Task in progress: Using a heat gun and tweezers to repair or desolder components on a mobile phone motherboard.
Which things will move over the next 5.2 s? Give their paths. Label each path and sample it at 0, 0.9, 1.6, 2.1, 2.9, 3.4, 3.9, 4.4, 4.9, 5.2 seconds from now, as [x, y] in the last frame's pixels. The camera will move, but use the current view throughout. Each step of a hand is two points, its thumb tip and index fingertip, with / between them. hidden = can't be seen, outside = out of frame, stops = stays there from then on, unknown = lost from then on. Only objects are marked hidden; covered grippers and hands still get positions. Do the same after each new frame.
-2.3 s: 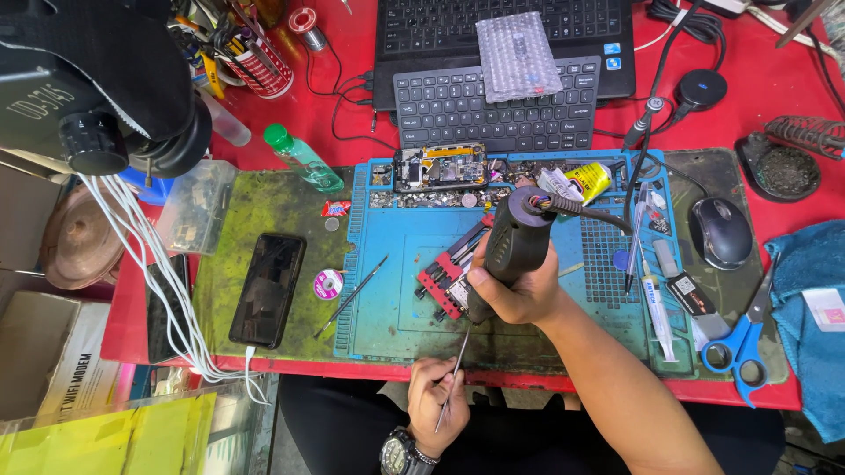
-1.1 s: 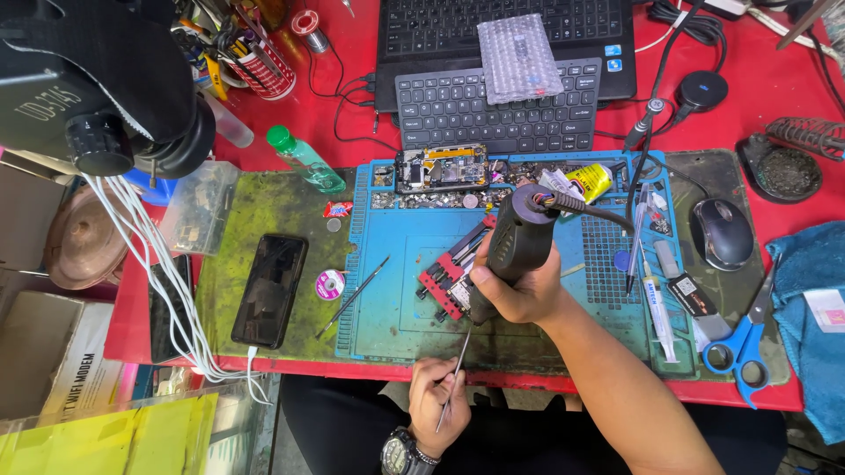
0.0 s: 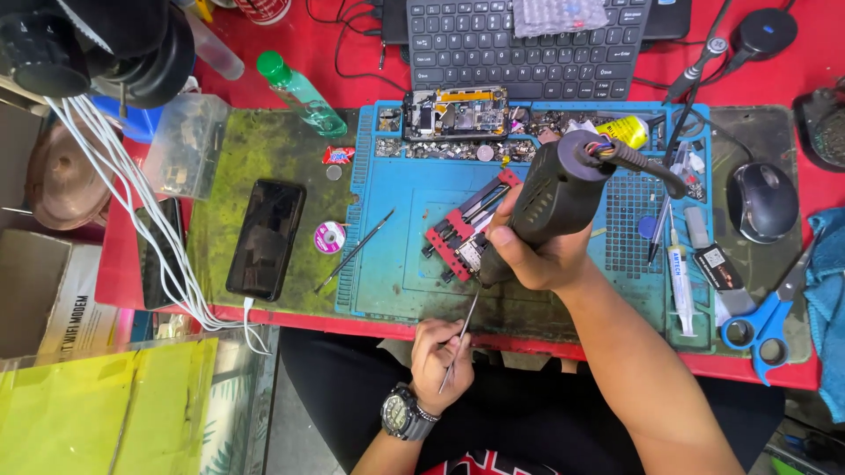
black heat gun: [554, 198] [562, 194] [564, 189] [561, 185] [572, 173] [561, 176] [555, 180] stops
right hand: [496, 229]/[503, 206] [501, 225]/[508, 202] [503, 220]/[515, 187] [505, 216]/[511, 200] [517, 188]/[519, 184] [509, 196]/[508, 190] [500, 205]/[501, 192] [497, 213]/[498, 197] [500, 213]/[501, 199] [503, 210]/[507, 197]

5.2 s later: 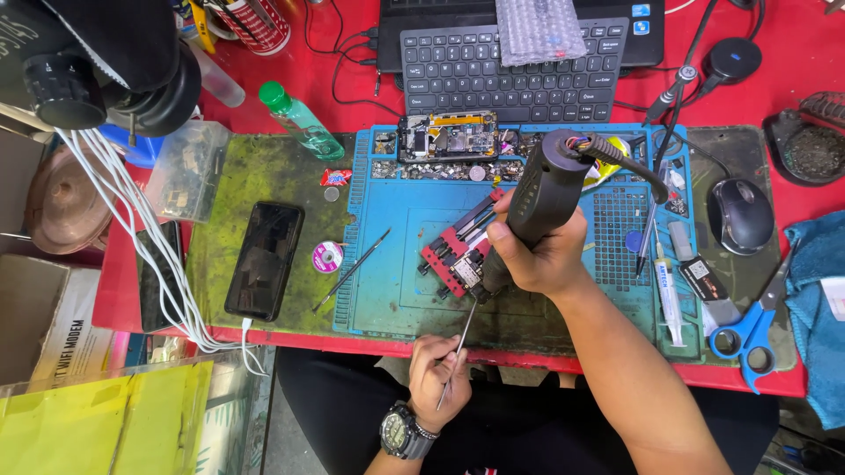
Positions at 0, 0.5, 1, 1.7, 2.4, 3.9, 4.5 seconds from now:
right hand: [495, 226]/[498, 214] [499, 216]/[497, 202] [492, 225]/[489, 221] [495, 225]/[498, 231] [503, 217]/[498, 227] [483, 235]/[484, 219] [483, 238]/[487, 236]

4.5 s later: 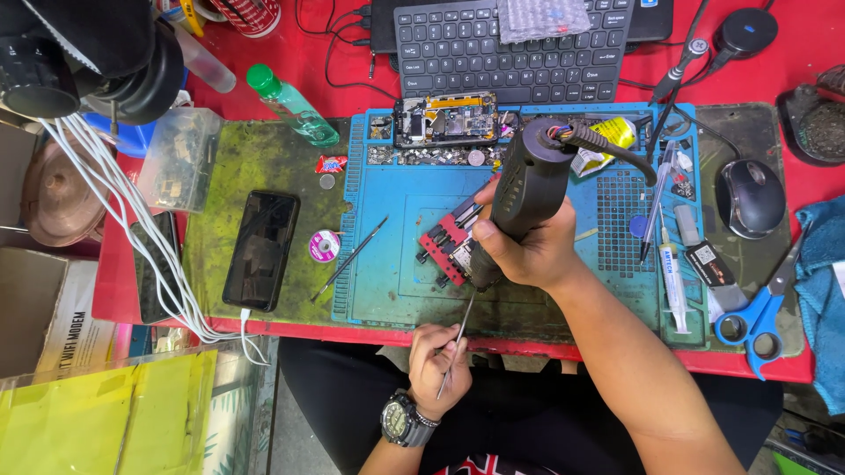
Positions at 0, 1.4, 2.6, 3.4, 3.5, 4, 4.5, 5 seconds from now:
black heat gun: [527, 190] [525, 192] [548, 178] [545, 177] [546, 177] [552, 173] [552, 169] [543, 180]
silver tweezers: [456, 346] [455, 346] [378, 303] [375, 286] [375, 286] [375, 286] [375, 286] [377, 266]
thin black pry blade tool: [350, 259] [350, 259] [350, 259] [349, 255] [351, 259] [373, 322] [290, 326] [375, 275]
left hand: [462, 341]/[453, 351] [462, 341]/[453, 352] [382, 316]/[375, 313] [343, 276]/[341, 263] [342, 275]/[341, 270] [364, 329]/[378, 307] [279, 332]/[294, 321] [383, 288]/[368, 290]
right hand: [480, 224]/[484, 222] [478, 223]/[485, 229] [516, 188]/[503, 179] [502, 196]/[496, 186] [501, 197]/[495, 188] [503, 197]/[497, 185] [504, 192]/[499, 182] [499, 190]/[491, 184]

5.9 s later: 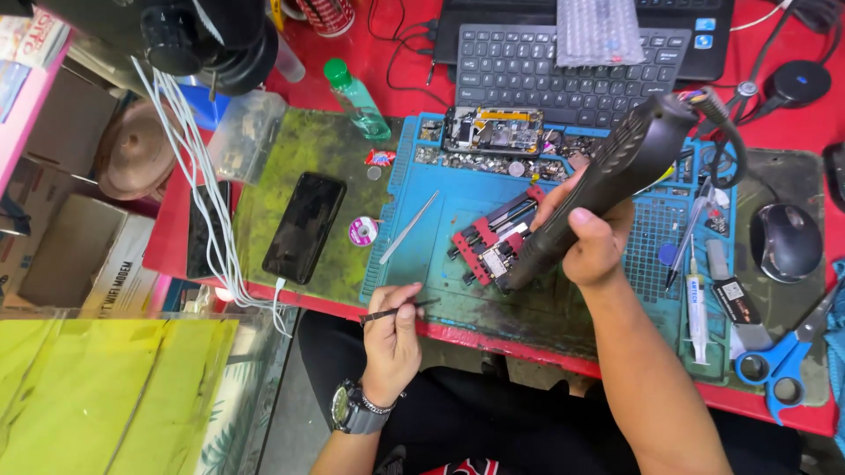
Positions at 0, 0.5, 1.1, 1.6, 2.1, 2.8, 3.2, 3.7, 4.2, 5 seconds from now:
black heat gun: [606, 182] [601, 172] [604, 170] [602, 168] [601, 166] [599, 167] [602, 167] [601, 171] [601, 171] [589, 174]
thin black pry blade tool: [400, 310] [419, 326] [453, 343] [462, 343] [456, 342] [464, 342] stops
left hand: [406, 306]/[419, 286] [457, 320]/[453, 311] [488, 317]/[479, 316] [489, 321]/[485, 316] [487, 318]/[483, 315] [491, 320]/[485, 319] stops
right hand: [575, 213]/[561, 188] [554, 198]/[560, 182] [554, 191]/[553, 180] [556, 193]/[554, 180] [555, 192]/[553, 179] [553, 199]/[555, 181] [554, 198]/[556, 181] [555, 200]/[556, 182] [554, 199]/[556, 182] [543, 206]/[547, 188]

